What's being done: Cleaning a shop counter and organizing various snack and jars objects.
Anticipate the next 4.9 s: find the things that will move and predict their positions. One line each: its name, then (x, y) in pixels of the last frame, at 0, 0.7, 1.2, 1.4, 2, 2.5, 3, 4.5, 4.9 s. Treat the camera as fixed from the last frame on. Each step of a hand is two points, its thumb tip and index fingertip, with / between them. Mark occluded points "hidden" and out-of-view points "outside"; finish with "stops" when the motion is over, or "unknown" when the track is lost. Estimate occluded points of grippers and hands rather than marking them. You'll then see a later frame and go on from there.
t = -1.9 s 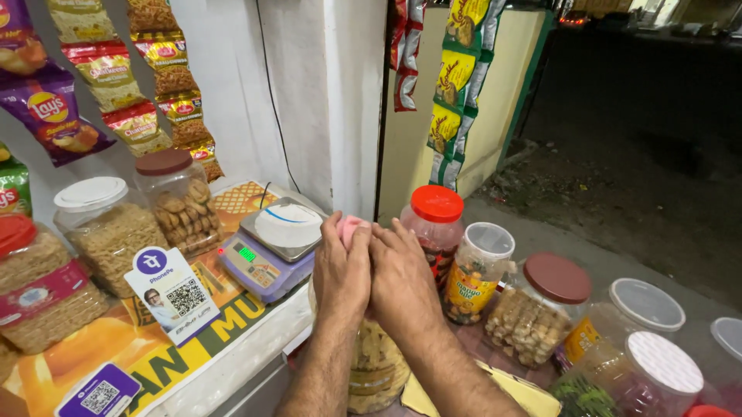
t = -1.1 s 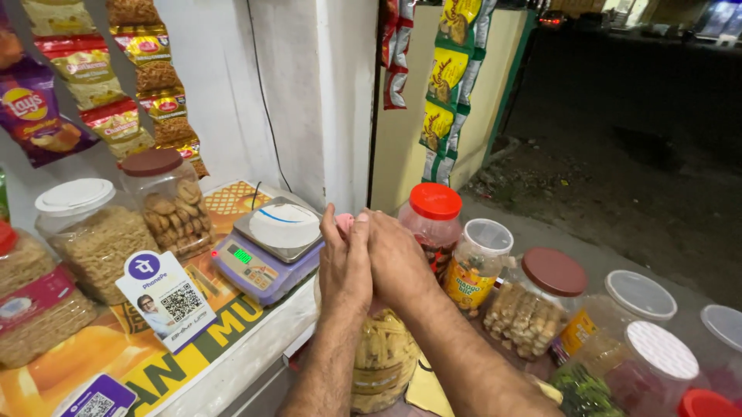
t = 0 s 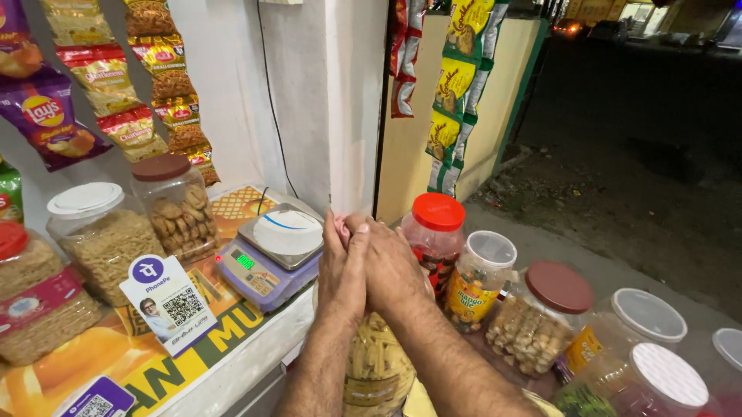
pink cloth: (342, 229) (344, 230) (368, 225) (372, 234) (366, 238) (358, 272) hidden (368, 220) (393, 225)
dark-lidded jar of yellow snack sticks: (376, 351) (369, 364) (366, 352) (364, 361) (360, 345) (370, 348) (399, 328) (362, 344) (378, 356)
left hand: (363, 225)/(327, 211) (352, 224)/(322, 212) (352, 223)/(331, 211) (354, 223)/(333, 211) (346, 226)/(331, 214) (350, 225)/(330, 213) (343, 230)/(334, 219) (353, 219)/(338, 210) (393, 243)/(367, 222)
right hand: (340, 242)/(346, 225) (351, 295)/(350, 233) (364, 246)/(381, 220) (366, 263)/(382, 233) (366, 254)/(381, 227) (357, 274)/(357, 236) (365, 263)/(363, 246) (362, 253)/(364, 228) (394, 244)/(400, 219)

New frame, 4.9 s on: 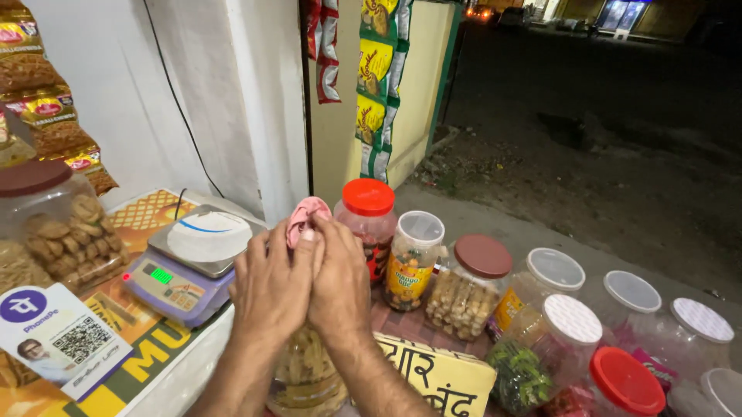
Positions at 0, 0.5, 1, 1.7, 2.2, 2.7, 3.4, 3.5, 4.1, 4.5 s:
pink cloth: (306, 218) (343, 249) (331, 235) (327, 246) (312, 232) (287, 216) (228, 201) (240, 211) (269, 202) (321, 270)
dark-lidded jar of yellow snack sticks: (305, 353) (308, 366) (293, 339) (289, 306) (277, 310) (266, 315) (255, 314) (258, 320) (263, 317) (270, 308)
left hand: (310, 236)/(283, 217) (338, 260)/(307, 219) (313, 223)/(287, 218) (312, 206)/(274, 200) (299, 217)/(251, 210) (264, 217)/(240, 213) (238, 236)/(226, 229) (240, 233)/(227, 223) (255, 220)/(237, 216) (255, 220)/(244, 213)
right hand: (308, 238)/(314, 210) (357, 260)/(357, 251) (320, 259)/(334, 245) (343, 262)/(352, 241) (323, 247)/(326, 226) (285, 237)/(284, 214) (247, 214)/(239, 196) (261, 224)/(257, 206) (272, 208)/(263, 200) (324, 273)/(327, 276)

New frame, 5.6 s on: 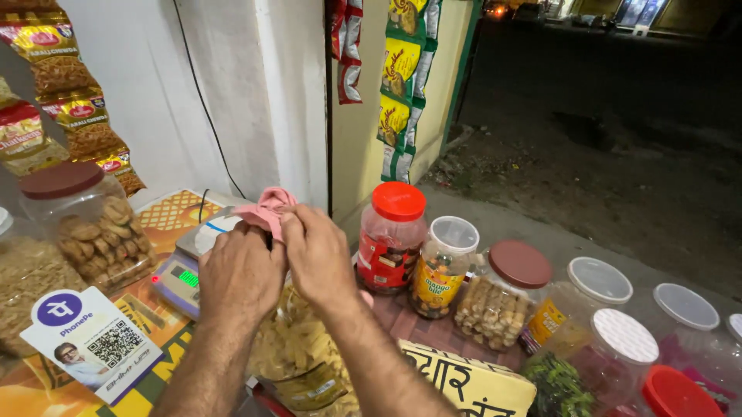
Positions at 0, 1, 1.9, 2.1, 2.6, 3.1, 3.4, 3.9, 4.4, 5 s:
pink cloth: (267, 213) (322, 245) (362, 265) (338, 227) (314, 234) (306, 231) (322, 242) (336, 259) (358, 241) (359, 237)
dark-lidded jar of yellow snack sticks: (296, 334) (301, 357) (321, 350) (329, 352) (321, 356) (312, 357) (319, 361) (307, 365) (323, 349) (329, 342)
left hand: (285, 237)/(265, 227) (307, 243)/(280, 231) (338, 250)/(289, 227) (354, 258)/(310, 234) (324, 256)/(269, 245) (280, 270)/(267, 246) (287, 270)/(277, 248) (320, 294)/(306, 246) (354, 302)/(328, 243) (361, 297)/(321, 236)
right hand: (302, 218)/(294, 217) (331, 265)/(318, 232) (370, 273)/(365, 283) (363, 232)/(345, 231) (333, 233)/(323, 228) (312, 244)/(303, 230) (323, 248)/(323, 240) (341, 260)/(343, 244) (367, 244)/(363, 228) (370, 245)/(370, 229)

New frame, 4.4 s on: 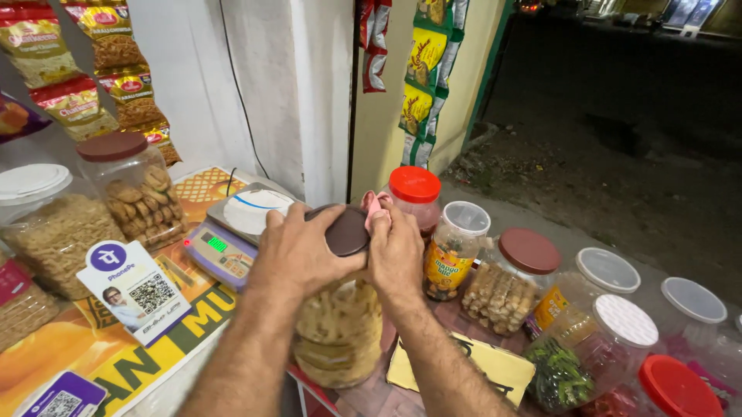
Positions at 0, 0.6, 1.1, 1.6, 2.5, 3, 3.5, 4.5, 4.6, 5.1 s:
pink cloth: (376, 210) (376, 207) (383, 211) (345, 183) (352, 210) (342, 192) (361, 231) (336, 221) (334, 218) (329, 219)
dark-lidded jar of yellow snack sticks: (339, 303) (343, 298) (342, 296) (345, 299) (340, 307) (346, 302) (347, 295) stops
left hand: (370, 261)/(348, 209) (375, 259)/(342, 202) (361, 246)/(343, 203) (347, 191)/(334, 189) (352, 188)/(317, 181) (356, 189)/(323, 180) (343, 190)/(328, 185) (318, 192)/(313, 184) (316, 198)/(312, 187) (311, 205)/(307, 182)
right hand: (384, 212)/(381, 199) (387, 214)/(388, 201) (391, 222)/(390, 205) (339, 209)/(337, 179) (341, 248)/(338, 218) (333, 244)/(320, 201) (356, 209)/(348, 181) (333, 213)/(342, 195) (333, 215)/(341, 197) (339, 202)/(344, 196)

